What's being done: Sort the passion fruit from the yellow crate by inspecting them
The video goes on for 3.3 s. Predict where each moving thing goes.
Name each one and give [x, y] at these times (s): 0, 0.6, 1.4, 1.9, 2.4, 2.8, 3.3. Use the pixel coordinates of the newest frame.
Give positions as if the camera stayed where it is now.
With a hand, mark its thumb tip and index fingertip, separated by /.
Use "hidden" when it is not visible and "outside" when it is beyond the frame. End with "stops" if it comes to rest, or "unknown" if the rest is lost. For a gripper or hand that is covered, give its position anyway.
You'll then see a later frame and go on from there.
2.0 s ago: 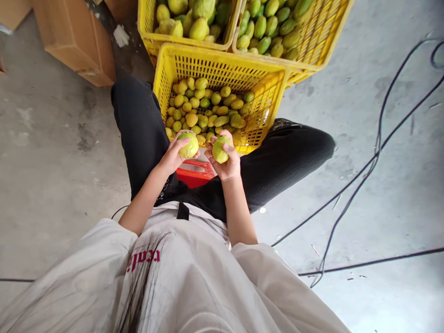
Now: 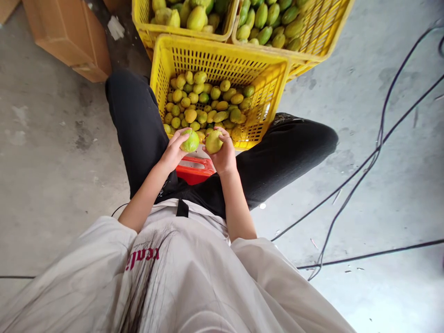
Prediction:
right hand: [216, 131]/[215, 129] [208, 136]/[216, 134] [213, 135]/[222, 130] [208, 134]/[213, 135] [210, 133]/[211, 129] [211, 131]/[214, 131] [207, 136]/[213, 133]

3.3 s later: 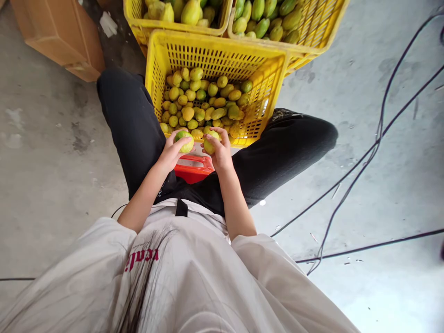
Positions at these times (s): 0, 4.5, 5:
right hand: [205, 134]/[211, 130] [214, 129]/[213, 128] [199, 138]/[208, 136]

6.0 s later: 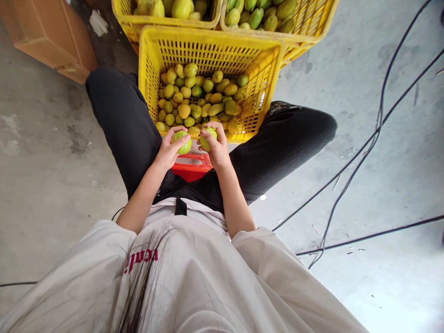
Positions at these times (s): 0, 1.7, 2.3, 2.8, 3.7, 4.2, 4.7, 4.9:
left hand: [194, 134]/[184, 132] [190, 133]/[183, 132] [192, 136]/[183, 131] [192, 136]/[182, 133] [180, 129]/[181, 131] [182, 131]/[181, 133] stops
right hand: [200, 129]/[204, 128] [200, 129]/[201, 129] [201, 130]/[204, 129] [198, 131]/[204, 127] [206, 122]/[203, 124] [200, 130]/[206, 130] [213, 120]/[206, 129] [217, 120]/[210, 132]

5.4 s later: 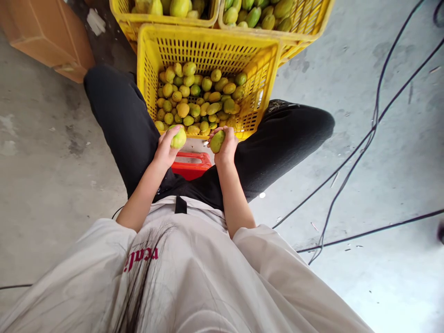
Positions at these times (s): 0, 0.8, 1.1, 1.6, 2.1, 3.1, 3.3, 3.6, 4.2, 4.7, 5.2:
olive-yellow passion fruit: [217, 141] [213, 135] [214, 142] [214, 142] [214, 142] [216, 141] [216, 141] [215, 140] [215, 134] stops
left hand: [180, 123]/[178, 128] [177, 122]/[177, 125] [187, 126]/[182, 130] [188, 126]/[183, 130] [188, 125]/[183, 130] [188, 128]/[182, 130] [189, 128]/[182, 130] [188, 129]/[183, 131] [190, 132]/[183, 125] [194, 138]/[181, 128] [180, 122]/[179, 123]
right hand: [224, 120]/[218, 131] [221, 119]/[216, 124] [217, 118]/[213, 131] [214, 122]/[214, 133] unknown

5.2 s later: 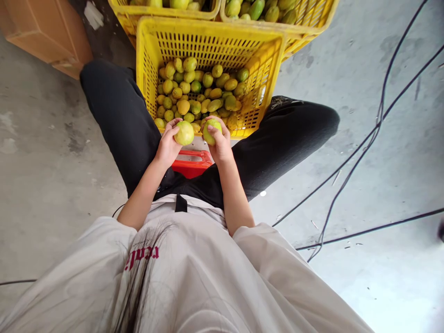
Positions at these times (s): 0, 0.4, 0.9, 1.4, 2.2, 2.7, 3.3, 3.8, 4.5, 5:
light green passion fruit: [184, 133] [180, 139] [180, 137] [177, 141] [174, 138] [177, 137] [177, 132] [179, 132] [178, 133] [179, 136]
left hand: [180, 120]/[179, 120] [184, 123]/[180, 127] [176, 119]/[178, 124] [173, 117]/[178, 129] [166, 114]/[173, 126] [173, 116]/[178, 125] [166, 115]/[177, 121] [172, 115]/[177, 119] [176, 120]/[177, 121] [185, 127]/[177, 124]
right hand: [205, 123]/[207, 121] [202, 124]/[210, 120] [215, 116]/[205, 120] [222, 116]/[209, 122] [220, 113]/[216, 118] [214, 116]/[213, 119] [214, 116]/[215, 120] [213, 117]/[213, 122] [217, 114]/[214, 119] [216, 113]/[210, 121]

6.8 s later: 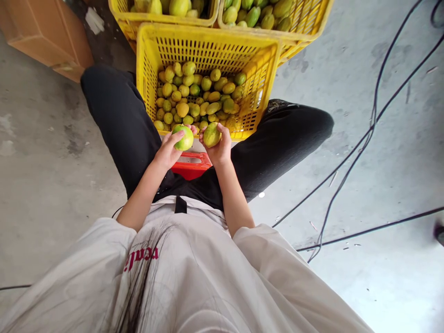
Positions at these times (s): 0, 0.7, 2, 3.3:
left hand: [186, 126]/[187, 128] [179, 122]/[179, 132] [177, 119]/[182, 128] unknown
right hand: [216, 119]/[212, 127] [207, 123]/[211, 129] [209, 119]/[205, 124] [213, 123]/[212, 124]

